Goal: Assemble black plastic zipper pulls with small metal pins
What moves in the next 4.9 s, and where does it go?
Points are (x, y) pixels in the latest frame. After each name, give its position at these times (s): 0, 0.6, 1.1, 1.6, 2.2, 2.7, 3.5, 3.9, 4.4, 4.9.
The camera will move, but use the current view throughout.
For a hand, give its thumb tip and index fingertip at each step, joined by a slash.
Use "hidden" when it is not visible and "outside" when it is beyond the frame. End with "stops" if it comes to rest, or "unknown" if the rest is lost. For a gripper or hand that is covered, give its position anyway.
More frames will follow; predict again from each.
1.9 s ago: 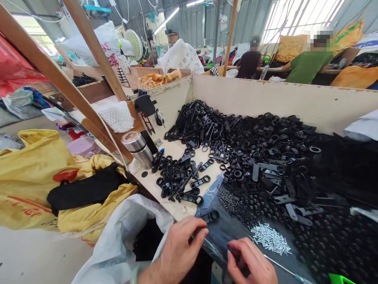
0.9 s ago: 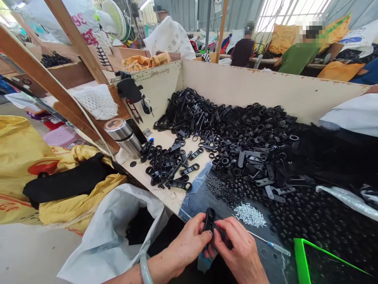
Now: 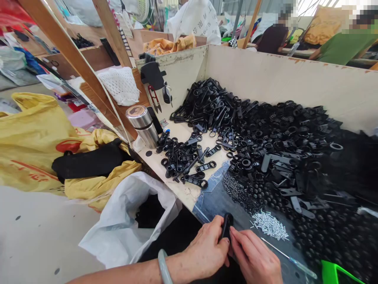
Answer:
black ring-ended plastic pull: (226, 227) (225, 225) (222, 224) (226, 223) (231, 213) (228, 207) (235, 216) (234, 217) (237, 223) (225, 237)
flat black plastic cover: hidden hidden hidden hidden hidden (243, 223) (239, 228) (235, 230) (239, 232) (227, 240)
left hand: (225, 240)/(229, 236) (224, 241)/(227, 233) (242, 243)/(230, 234) (232, 244)/(231, 228) (240, 225)/(241, 211) (248, 219)/(235, 202) (244, 214)/(243, 212) (242, 216)/(244, 218) (244, 223)/(246, 216) (224, 233)/(233, 234)
right hand: (237, 241)/(228, 232) (233, 229)/(231, 237) (225, 231)/(226, 231) (240, 244)/(238, 239) (292, 222)/(286, 218) (241, 240)/(247, 225) unknown

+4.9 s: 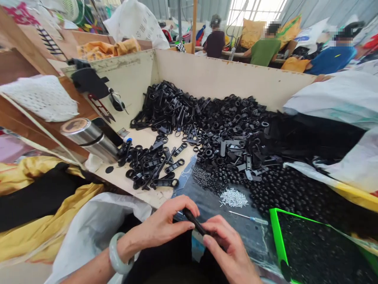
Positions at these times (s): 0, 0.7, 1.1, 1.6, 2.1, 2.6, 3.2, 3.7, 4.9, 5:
black ring-ended plastic pull: (196, 223) (211, 206) (212, 207) (211, 210) (211, 209) (210, 206) (207, 204) (209, 208) stops
small silver screw: hidden hidden hidden (226, 201) (217, 208) (221, 204) (221, 205) hidden (220, 205) (220, 204)
left hand: (193, 220)/(200, 218) (207, 208)/(215, 208) (214, 209)/(218, 206) (214, 212)/(217, 208) (212, 211)/(215, 208) (214, 212)/(219, 207) (219, 211)/(219, 208) (218, 211)/(218, 209) (219, 212)/(220, 213) (218, 212)/(221, 212)
right hand: (207, 233)/(201, 225) (241, 196)/(237, 194) (229, 182)/(227, 181) (224, 200)/(222, 195) (218, 211)/(217, 212) (221, 210)/(220, 205) (222, 200)/(221, 204) (222, 208)/(215, 210) unknown

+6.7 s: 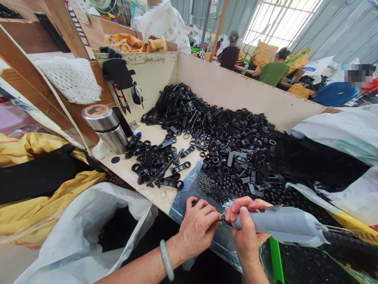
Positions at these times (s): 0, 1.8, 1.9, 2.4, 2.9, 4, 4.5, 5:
left hand: (220, 221)/(219, 223) (197, 191)/(198, 192) (198, 188)/(198, 190) (199, 196)/(199, 202) (210, 207)/(207, 215) (209, 212)/(206, 220) (206, 210)/(201, 214) (205, 211)/(202, 216)
right hand: (240, 205)/(253, 208) (239, 235)/(242, 227) (228, 222)/(227, 216) (209, 195)/(208, 200) (212, 215)/(208, 214) (209, 220)/(205, 214) stops

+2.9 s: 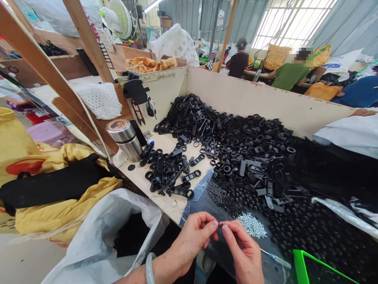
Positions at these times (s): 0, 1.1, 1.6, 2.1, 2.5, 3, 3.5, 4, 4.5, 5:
black ring-ended plastic pull: (182, 192) (182, 192) (182, 192) (182, 192) (182, 192) (182, 192) (182, 192) (190, 192) (211, 224) (216, 240)
tiny dark spring insert: (220, 224) (218, 228) (217, 226) (218, 229) (221, 230) (223, 231) (220, 231) hidden hidden hidden
left hand: (221, 220)/(218, 229) (221, 226)/(218, 234) (217, 223)/(213, 227) (217, 225)/(213, 229) (220, 227)/(216, 233) (223, 229)/(222, 236) (220, 230)/(221, 239) (186, 195)/(188, 192) (210, 209)/(206, 202) (214, 242)/(211, 215)
right hand: (224, 229)/(220, 227) (221, 235)/(216, 228) (221, 235)/(218, 227) (218, 234)/(217, 229) (221, 234)/(219, 233) (224, 233)/(223, 232) (221, 234)/(220, 233) (217, 231)/(212, 231) (222, 230)/(220, 231) (221, 240)/(216, 238)

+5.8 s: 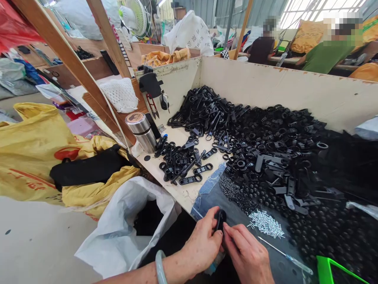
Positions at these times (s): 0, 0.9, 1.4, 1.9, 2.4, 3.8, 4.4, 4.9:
black ring-ended plastic pull: (220, 223) (219, 220) (215, 223) (231, 216) (236, 222) (224, 243) (225, 237) (223, 243)
flat black plastic cover: hidden hidden hidden (305, 242) (238, 229) (225, 244) (226, 239) (223, 244)
left hand: (222, 234)/(221, 209) (221, 234)/(222, 205) (222, 227)/(222, 206) (232, 215)/(236, 203) (241, 220)/(242, 212) (229, 250)/(229, 238) (226, 238)/(222, 226) (221, 246)/(228, 251)
right hand: (229, 234)/(222, 229) (222, 222)/(222, 229) (254, 215)/(253, 216) (286, 226)/(285, 223) (238, 245)/(237, 237) (225, 250)/(224, 250) (224, 252)/(218, 247) (229, 253)/(225, 253)

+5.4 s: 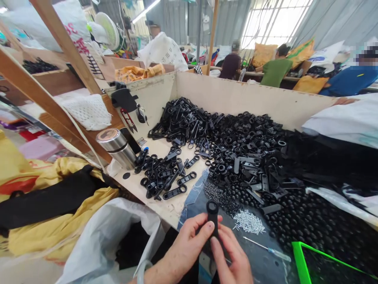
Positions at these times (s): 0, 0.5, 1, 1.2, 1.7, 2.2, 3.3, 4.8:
black ring-ended plastic pull: (213, 222) (215, 236) (216, 249) (220, 233) hidden hidden (227, 230) (226, 234)
left hand: (215, 221)/(222, 223) (212, 260)/(220, 232) (213, 257)/(225, 240) (198, 218)/(202, 205) (242, 210)/(245, 208) (245, 208)/(248, 206) (230, 230)/(235, 226) (230, 237)/(236, 232)
right hand: (217, 242)/(213, 228) (212, 240)/(206, 227) (218, 250)/(213, 233) (226, 238)/(216, 220) (230, 249)/(219, 239) (257, 247)/(247, 235) (267, 223)/(263, 223) (240, 237)/(238, 232)

